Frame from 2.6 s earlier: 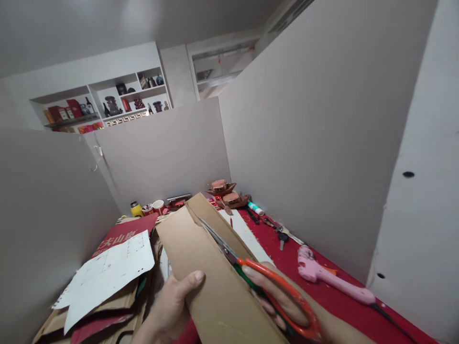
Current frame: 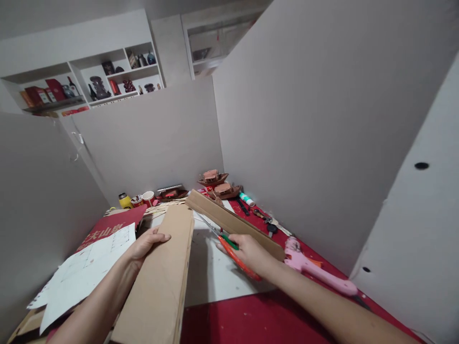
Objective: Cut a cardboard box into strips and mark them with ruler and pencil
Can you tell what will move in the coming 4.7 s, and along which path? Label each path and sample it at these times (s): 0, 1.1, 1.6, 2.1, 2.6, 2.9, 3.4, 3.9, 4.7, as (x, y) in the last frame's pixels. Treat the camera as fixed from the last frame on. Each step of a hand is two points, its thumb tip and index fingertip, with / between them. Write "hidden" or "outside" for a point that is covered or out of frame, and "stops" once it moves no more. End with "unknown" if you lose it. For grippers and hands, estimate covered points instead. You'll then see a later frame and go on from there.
orange and green scissors: (224, 240) (221, 248) (224, 251) (232, 243) (228, 240) (225, 244) (227, 241) (236, 229) (250, 225)
wide cardboard strip: (161, 272) (190, 276) (190, 276) (190, 276) (190, 276) (190, 276) (195, 269) (198, 260) (212, 241)
narrow cardboard offcut: (233, 223) (218, 223) (154, 187) (79, 228) (75, 256) stops
left hand: (173, 238)/(176, 229) (177, 209)/(179, 209) (116, 207)/(119, 205) (46, 270)/(34, 271) (84, 300)/(76, 267) (185, 304)/(170, 268) (209, 316)/(186, 263) (199, 280)/(193, 268) (201, 265)/(202, 255)
right hand: (217, 243)/(229, 253) (219, 252)/(228, 255) (224, 262)/(231, 261) (231, 254)/(229, 246) (227, 250)/(231, 248) (224, 252)/(233, 248) (226, 247)/(236, 243) (227, 228)/(233, 239) (233, 243)/(235, 235)

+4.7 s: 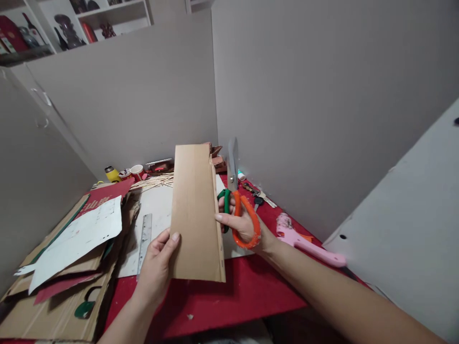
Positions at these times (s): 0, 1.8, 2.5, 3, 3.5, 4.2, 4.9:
orange and green scissors: (235, 196) (210, 219) (215, 215) (213, 216) (213, 205) (217, 203) (220, 204)
wide cardboard strip: (196, 212) (95, 191) (186, 194) (187, 194) (243, 274) (193, 270) (193, 270)
clear plastic ruler: (145, 244) (145, 244) (145, 244) (145, 244) hidden hidden (149, 225)
left hand: (181, 235)/(184, 226) (68, 272)/(65, 286) (149, 214)/(152, 206) (140, 218)/(144, 206) (165, 213)/(170, 212) (158, 216)/(149, 207) (152, 231)/(151, 225)
right hand: (215, 214)/(219, 206) (208, 226)/(218, 222) (211, 221)/(221, 216) (209, 220)/(218, 214) (214, 210)/(222, 208) (216, 208)/(226, 210) (217, 209)/(226, 213)

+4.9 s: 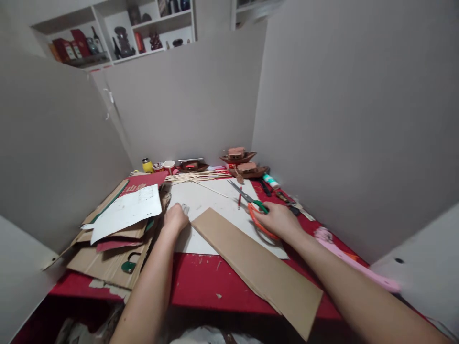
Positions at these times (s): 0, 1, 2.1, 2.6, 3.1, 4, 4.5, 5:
orange and green scissors: (252, 204) (237, 249) (218, 216) (197, 186) (246, 185) (251, 188) (263, 190) (263, 190)
clear plastic ruler: (184, 210) (188, 280) (187, 264) (203, 247) (209, 238) (208, 239) (202, 234) (203, 232)
red pencil: (240, 197) (240, 197) (240, 197) (240, 197) (240, 197) (240, 197) (242, 197) (242, 211)
left hand: (183, 217)/(182, 212) (206, 237)/(203, 238) (201, 226)/(201, 217) (205, 221)/(205, 213) (208, 221)/(206, 213) (209, 221)/(207, 213) (204, 215)/(202, 210) (201, 210)/(198, 212)
right hand: (250, 208)/(258, 214) (238, 254)/(246, 258) (224, 222)/(232, 228) (203, 194)/(215, 196) (249, 190)/(261, 192) (251, 190)/(259, 189) (234, 190)/(236, 183) (244, 222)/(237, 207)

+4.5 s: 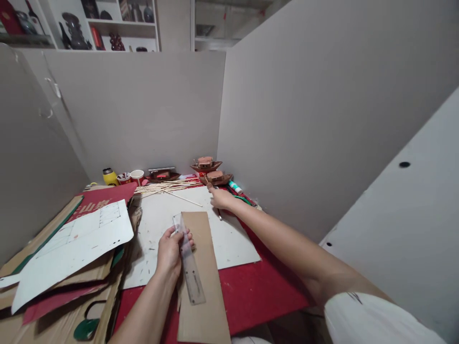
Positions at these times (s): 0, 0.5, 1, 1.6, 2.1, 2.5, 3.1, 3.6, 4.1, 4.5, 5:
wide cardboard strip: (202, 272) (202, 272) (219, 276) (223, 284) (213, 282) stops
clear plastic ruler: (188, 258) (182, 254) (185, 265) (193, 249) (186, 244) (188, 252) (190, 238) (192, 234) (191, 239) (186, 246) (197, 241)
red pencil: (217, 206) (219, 222) (210, 226) (217, 230) (220, 221) (222, 234) (213, 249) (222, 217) (217, 213) (222, 222) (219, 216)
left hand: (184, 232)/(181, 227) (180, 227)/(177, 230) (181, 235)/(176, 239) (189, 222)/(182, 229) (190, 218)/(188, 221) (194, 251)/(186, 236) (201, 258)/(192, 240) (203, 251)/(197, 243) (189, 264)/(191, 244) (185, 268)/(183, 249) (194, 262)/(192, 241)
right hand: (209, 200)/(209, 193) (223, 233)/(214, 217) (213, 232)/(204, 228) (217, 240)/(218, 243) (215, 232)/(218, 237) (220, 241)/(222, 246) (210, 260)/(207, 261) (213, 208)/(206, 202) (211, 212)/(216, 209) (208, 215)/(205, 221) (212, 216)/(208, 211)

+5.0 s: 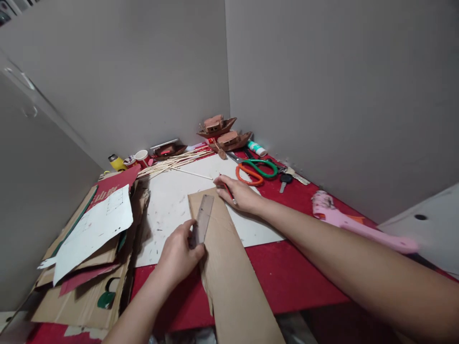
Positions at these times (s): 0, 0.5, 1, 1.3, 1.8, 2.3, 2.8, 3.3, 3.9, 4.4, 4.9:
wide cardboard strip: (228, 263) (228, 263) (228, 263) (228, 263) (228, 263) (225, 258) (220, 249) (221, 244) stops
clear plastic ruler: (202, 222) (196, 206) (208, 177) (211, 174) (191, 185) (189, 189) (189, 186) (191, 185) (199, 184) stops
red pencil: (227, 190) (233, 206) (234, 188) (235, 191) (223, 230) (216, 273) (220, 287) (226, 207) (233, 177) (233, 178) (224, 180)
left hand: (198, 244)/(197, 221) (181, 206)/(183, 196) (207, 178)/(206, 183) (211, 176)/(207, 181) (195, 189)/(191, 193) (194, 194)/(190, 197) (194, 189)/(188, 191) (196, 189)/(190, 192) (203, 189)/(196, 191) (199, 188)/(197, 188) (198, 190)/(197, 189)
right hand: (218, 192)/(214, 186) (208, 208)/(214, 212) (210, 185)/(211, 194) (210, 188)/(211, 196) (204, 227)/(203, 224) (202, 287)/(189, 264) (210, 307)/(194, 280) (198, 195)/(193, 196) (216, 172)/(212, 176) (218, 172)/(212, 176) (212, 176)/(208, 175)

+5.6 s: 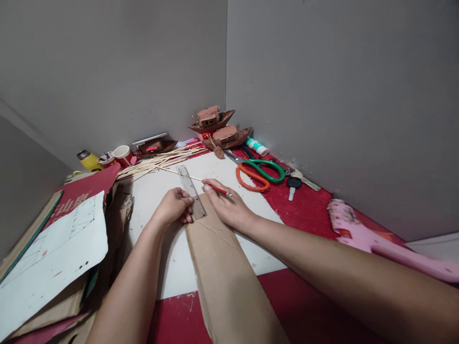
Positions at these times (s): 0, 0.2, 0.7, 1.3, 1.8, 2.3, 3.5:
red pencil: (218, 189) (218, 189) (239, 181) (230, 179) (227, 182) (224, 190) (222, 191)
right hand: (206, 187)/(200, 185) (206, 187)/(200, 186) (219, 174)/(213, 175) (208, 182)/(210, 187) (210, 194)/(212, 198) (211, 203)/(215, 208) (210, 205)/(215, 210)

